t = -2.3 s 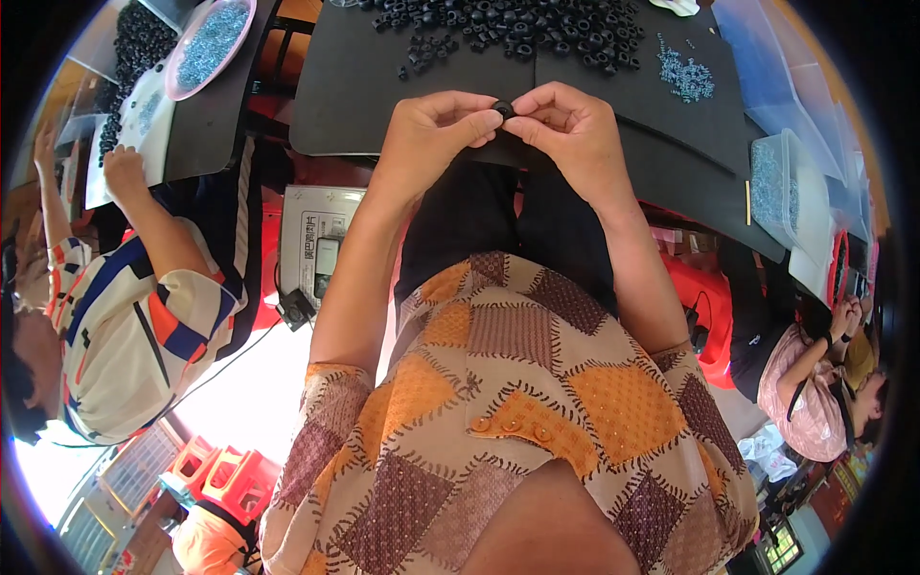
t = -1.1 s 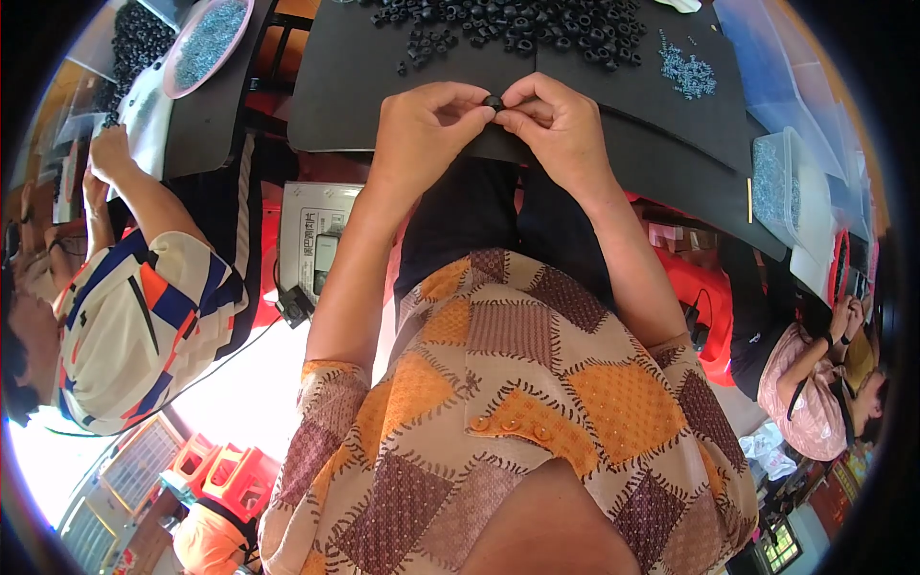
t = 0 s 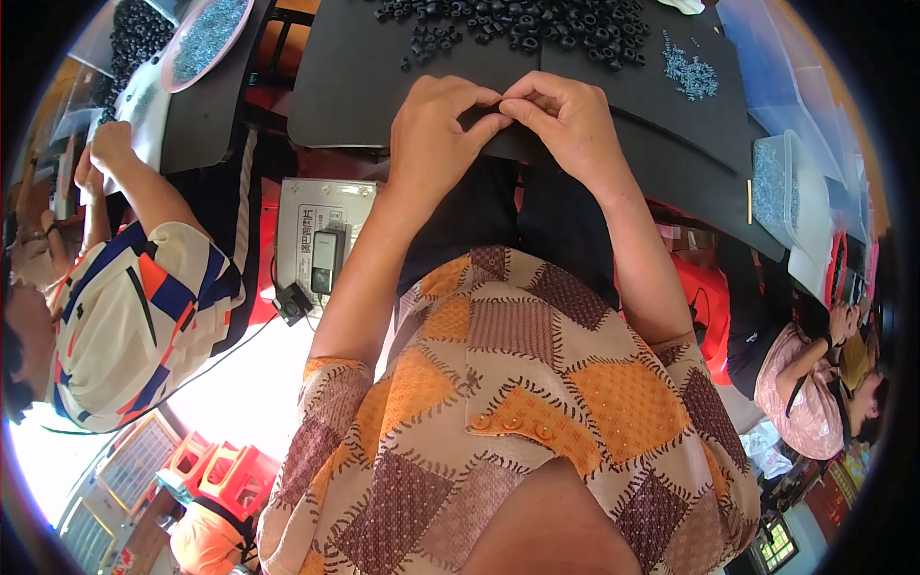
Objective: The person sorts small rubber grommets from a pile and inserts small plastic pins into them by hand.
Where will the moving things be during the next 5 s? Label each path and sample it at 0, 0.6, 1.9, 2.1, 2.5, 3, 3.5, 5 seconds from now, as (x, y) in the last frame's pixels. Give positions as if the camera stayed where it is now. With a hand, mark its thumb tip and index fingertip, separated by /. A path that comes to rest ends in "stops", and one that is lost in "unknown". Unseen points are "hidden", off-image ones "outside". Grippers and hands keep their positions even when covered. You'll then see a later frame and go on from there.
black rubber grommet: (497, 105) hidden (511, 116) (525, 113) (810, 66) hidden hidden hidden
left hand: (499, 119)/(491, 99) (500, 123)/(494, 105) (490, 109)/(507, 121) (497, 109)/(517, 121) (440, 99)/(446, 82) (436, 29)/outside (428, 62)/(421, 35) (504, 88)/(508, 62)
right hand: (504, 106)/(507, 102) (431, 36)/outside (509, 134)/(500, 100) (523, 129)/(519, 102) (794, 64)/(801, 51) (699, 40)/(705, 28) (689, 45)/(691, 40) (571, 101)/(573, 89)

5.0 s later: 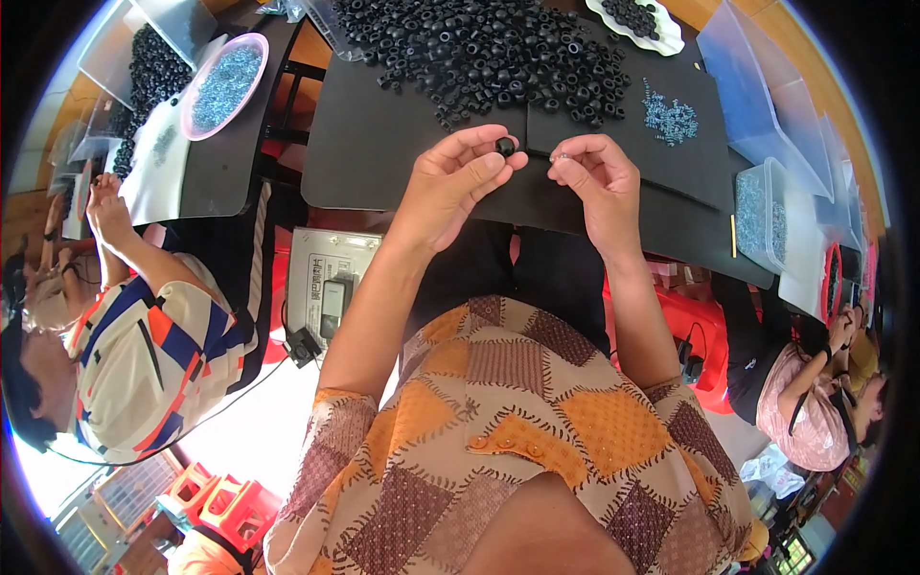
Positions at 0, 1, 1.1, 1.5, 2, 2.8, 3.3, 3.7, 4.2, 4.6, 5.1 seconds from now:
black rubber grommet: (505, 147) (471, 169) (450, 164) (441, 158) (470, 169) (467, 177) (460, 173) (460, 172) (469, 174) (467, 165) (465, 166)
left hand: (495, 158)/(499, 131) (459, 182)/(459, 158) (444, 176)/(443, 151) (431, 171)/(433, 146) (465, 184)/(464, 155) (461, 186)/(461, 166) (454, 183)/(455, 162) (457, 182)/(455, 164) (461, 183)/(460, 166) (462, 176)/(457, 160) (455, 173)/(453, 155)
right hand: (557, 165)/(558, 154) (499, 165)/(493, 152) (508, 133)/(501, 118) (496, 122)/(499, 111) (495, 179)/(490, 165) (474, 187)/(476, 173) (469, 180)/(470, 164) (472, 175)/(471, 156) (475, 178)/(468, 158) (476, 178)/(477, 164) (478, 175)/(476, 163)

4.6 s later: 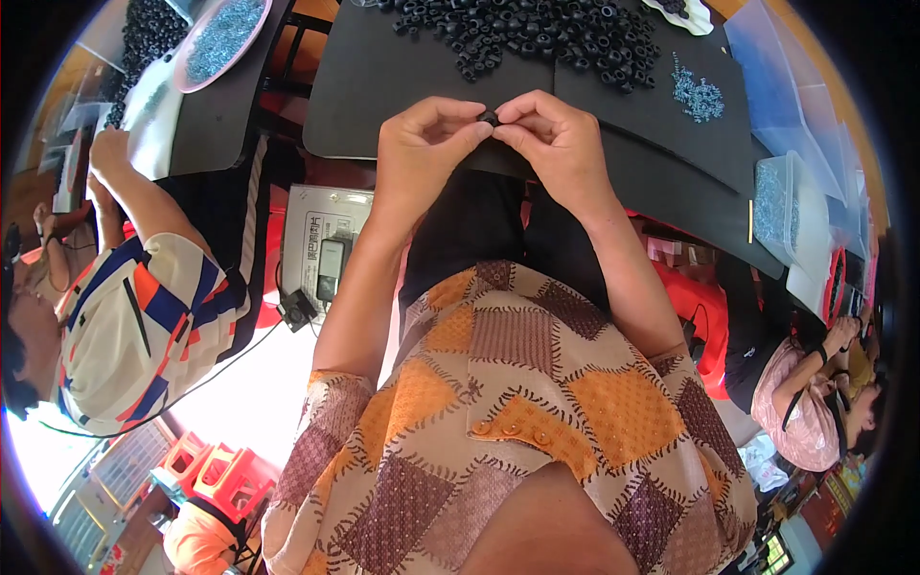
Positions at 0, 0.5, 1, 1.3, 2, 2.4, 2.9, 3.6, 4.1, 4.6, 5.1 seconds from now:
black rubber grommet: (489, 118) (488, 118) (490, 119) (492, 120) (483, 125) (485, 124) hidden hidden hidden (509, 134) (703, 98)
left hand: (483, 129)/(478, 112) (477, 125)/(474, 106) (478, 126)/(477, 106) (485, 131)/(482, 110) (475, 132)/(479, 114) (483, 131)/(481, 102) (491, 137)/(481, 115) (489, 146)/(477, 129) (484, 136)/(476, 125) (489, 133)/(503, 136) (461, 114)/(474, 108)
right hand: (497, 132)/(500, 118) (502, 128)/(501, 115) (505, 129)/(505, 117) (500, 131)/(506, 120) (494, 129)/(495, 114) (498, 121)/(498, 102) (494, 126)/(495, 119) (396, 100)/(378, 45) (409, 100)/(388, 33) (506, 152)/(497, 124) (684, 109)/(685, 82)

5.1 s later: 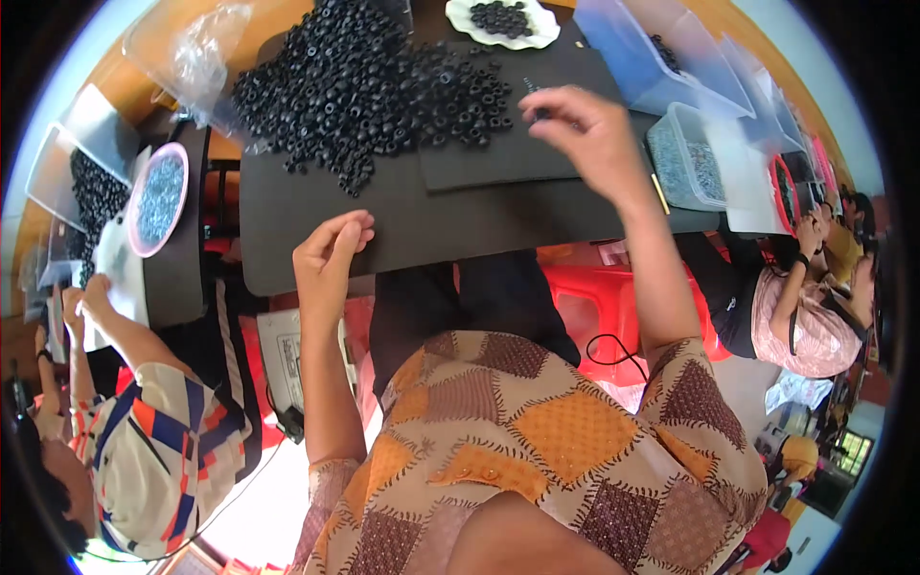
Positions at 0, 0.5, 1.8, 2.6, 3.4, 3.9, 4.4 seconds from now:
black rubber grommet: (542, 114) (459, 193) (435, 225) (679, 23) hidden hidden hidden
left hand: (354, 226)/(364, 216) (434, 216)/(427, 187) (433, 237)/(427, 222) (380, 213)/(381, 196) (376, 214)/(378, 197) (373, 224)/(366, 200) (314, 222)/(312, 210)
right hand: (530, 134)/(520, 109) (462, 208)/(447, 188) (447, 213)/(445, 230) (656, 24)/(667, 9) (461, 95)/(457, 83) (382, 211)/(368, 195) (391, 168)/(384, 159)

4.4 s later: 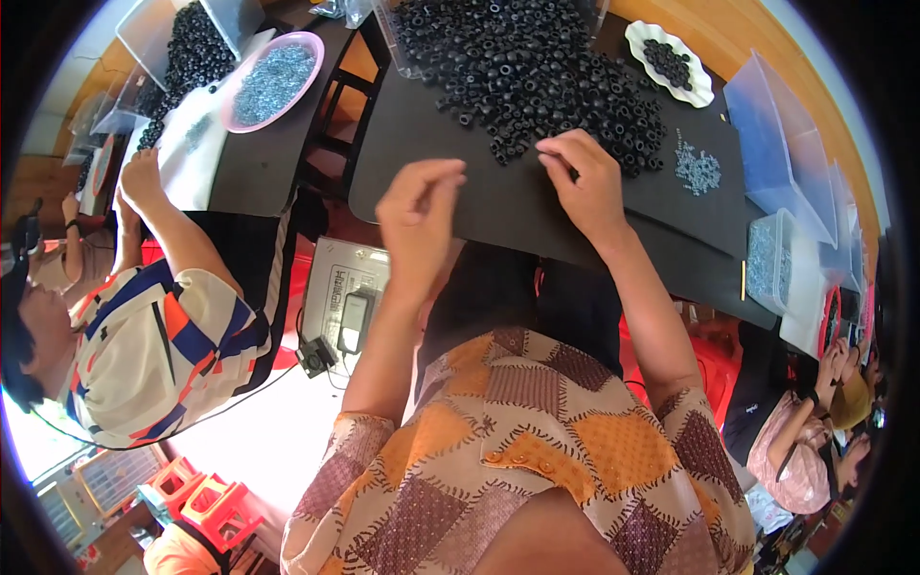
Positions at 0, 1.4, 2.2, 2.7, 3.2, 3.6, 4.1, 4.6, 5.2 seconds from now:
black rubber grommet: hidden hidden (507, 184) (515, 192) (517, 187) (524, 190) (521, 183) (521, 172) (519, 168)
small black ring: hidden hidden (547, 186) (558, 176) (569, 166) stops
left hand: (452, 175)/(455, 162) (462, 125)/(454, 106) (495, 192)/(500, 166) (517, 204)/(514, 180) (520, 198)/(521, 178) (526, 201)/(526, 182) (523, 193)/(525, 173) (520, 184)/(521, 162) (523, 178)/(521, 158)
right hand: (545, 157)/(543, 145) (522, 157)/(527, 146) (548, 192)/(546, 181) (554, 192)/(555, 180) (684, 182)/(687, 175) (684, 185)/(692, 181) (686, 182)/(687, 176) (685, 172)/(689, 167) (682, 165)/(686, 167)

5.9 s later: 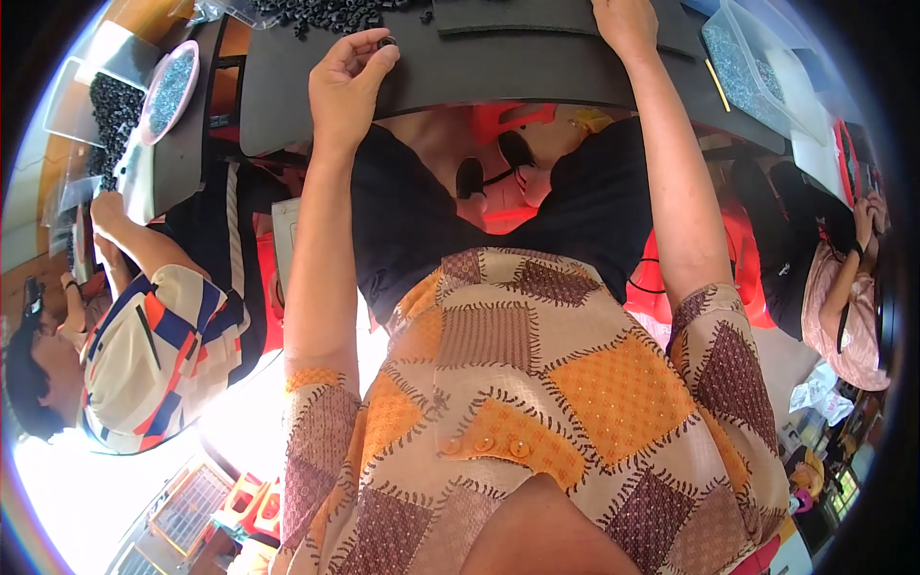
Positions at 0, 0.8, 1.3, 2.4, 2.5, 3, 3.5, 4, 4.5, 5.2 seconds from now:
black rubber grommet: (387, 43) (388, 43) (388, 45) (383, 42) (390, 42) (400, 52) (397, 54) (388, 57) (385, 59) (425, 40)
left hand: (391, 51)/(385, 35) (394, 50)/(389, 35) (396, 51)/(390, 36) (391, 49)/(386, 34) (393, 50)/(390, 34) (399, 61)/(394, 42) (399, 64)/(393, 41) (391, 67)/(388, 50) (391, 67)/(383, 47) (428, 51)/(424, 30)
right hand: outside outside outside outside outside outside outside outside outside (574, 5)/(577, 3)

